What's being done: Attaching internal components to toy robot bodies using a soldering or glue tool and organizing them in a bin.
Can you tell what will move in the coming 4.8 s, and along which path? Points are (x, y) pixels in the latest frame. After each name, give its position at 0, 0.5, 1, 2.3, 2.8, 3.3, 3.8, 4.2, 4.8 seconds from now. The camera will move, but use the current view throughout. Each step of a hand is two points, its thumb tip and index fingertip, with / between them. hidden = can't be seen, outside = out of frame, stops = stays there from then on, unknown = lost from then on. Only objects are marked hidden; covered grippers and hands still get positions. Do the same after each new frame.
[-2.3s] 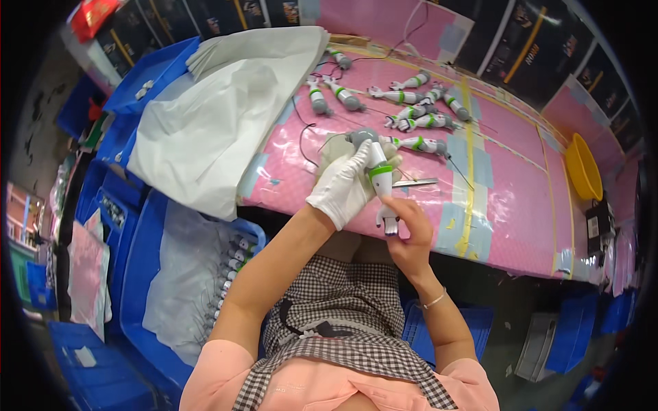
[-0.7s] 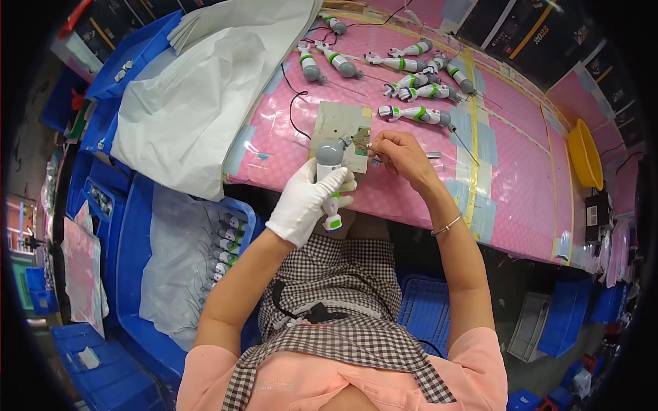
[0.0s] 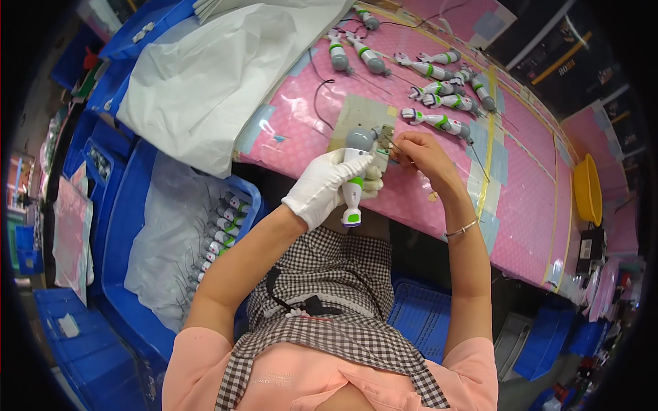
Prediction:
white and green toy robot arm: (356, 177) (183, 196) hidden (211, 181) stops
white and green toy robot arm: (440, 122) (440, 122) (440, 122) (382, 124) (365, 132) (343, 182) (354, 208) (352, 178) (357, 179)
left hand: (366, 154)/(371, 157) (176, 181)/(178, 185) (230, 172)/(230, 167) (403, 116)/(392, 108) (341, 87)/(382, 100) (332, 135)/(379, 160) (383, 209)/(377, 201) (370, 157)/(376, 162) (371, 163)/(377, 164)
right hand: (399, 143)/(400, 156) (477, 169)/(473, 155) (482, 191)/(479, 188) (432, 184)/(412, 145) (366, 202)/(374, 166) (425, 136)/(409, 128) (412, 145)/(405, 149) (400, 145)/(401, 159) (417, 124)/(413, 136)

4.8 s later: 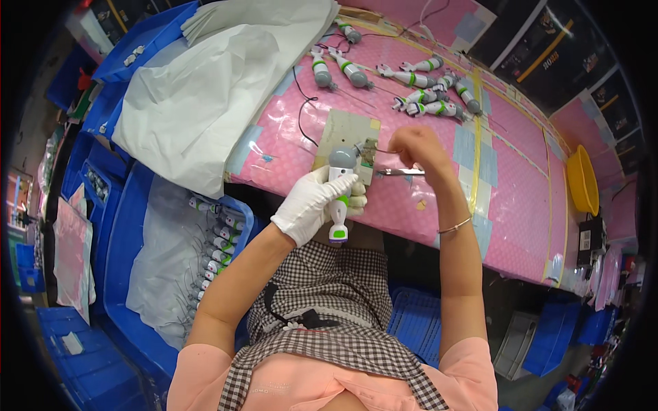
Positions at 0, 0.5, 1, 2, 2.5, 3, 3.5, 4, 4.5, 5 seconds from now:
white and green toy robot arm: (340, 192) (167, 227) (216, 212) (200, 217) stops
white and green toy robot arm: (349, 69) (361, 56) (461, 92) (301, 159) (309, 178) (334, 238) (340, 199) stops
left hand: (349, 177)/(355, 177) (167, 212)/(167, 214) (205, 206)/(204, 213) (272, 131)/(292, 126) (276, 140)/(319, 142) (325, 194)/(361, 214) (360, 192)/(360, 184) (352, 167)/(362, 171) (353, 169)/(364, 174) (350, 176)/(357, 179)
right hand: (393, 133)/(390, 145) (366, 77)/(361, 65) (474, 102)/(464, 86) (348, 201)/(323, 181) (340, 208)/(332, 184) (404, 149)/(390, 141) (383, 156)/(379, 164) (383, 154)/(382, 167) (380, 156)/(383, 165) (380, 92)/(377, 88)

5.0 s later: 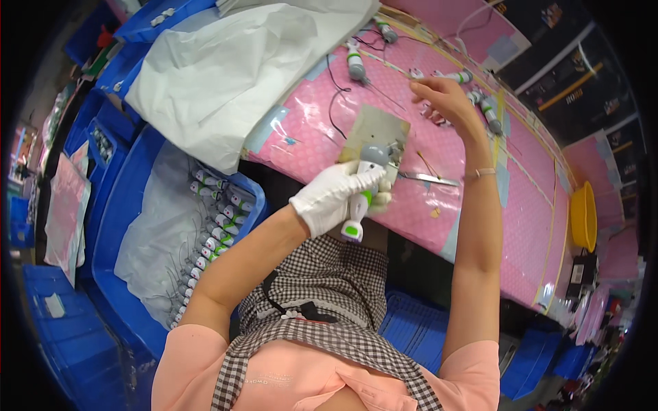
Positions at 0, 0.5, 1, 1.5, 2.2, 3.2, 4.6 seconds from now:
white and green toy robot arm: (364, 192) (145, 290) (164, 312) (158, 311) stops
white and green toy robot arm: (355, 60) (376, 58) (465, 49) (339, 174) (328, 171) (361, 173) (358, 173)
thin yellow-tipped applicator stick: (425, 162) (425, 162) (425, 162) (425, 162) (425, 162) (374, 169) (400, 165)
left hand: (375, 173)/(381, 177) (143, 276)/(144, 280) (160, 302)/(155, 306) (194, 206)/(195, 202) (326, 146)/(324, 140) (370, 188)/(369, 149) (366, 171)/(370, 157)
right hand: (412, 96)/(409, 91) (391, 57)/(376, 49) (477, 40)/(469, 41) (345, 193)/(354, 153) (355, 217)/(350, 191) (382, 174)/(380, 168) (405, 171)/(405, 162)

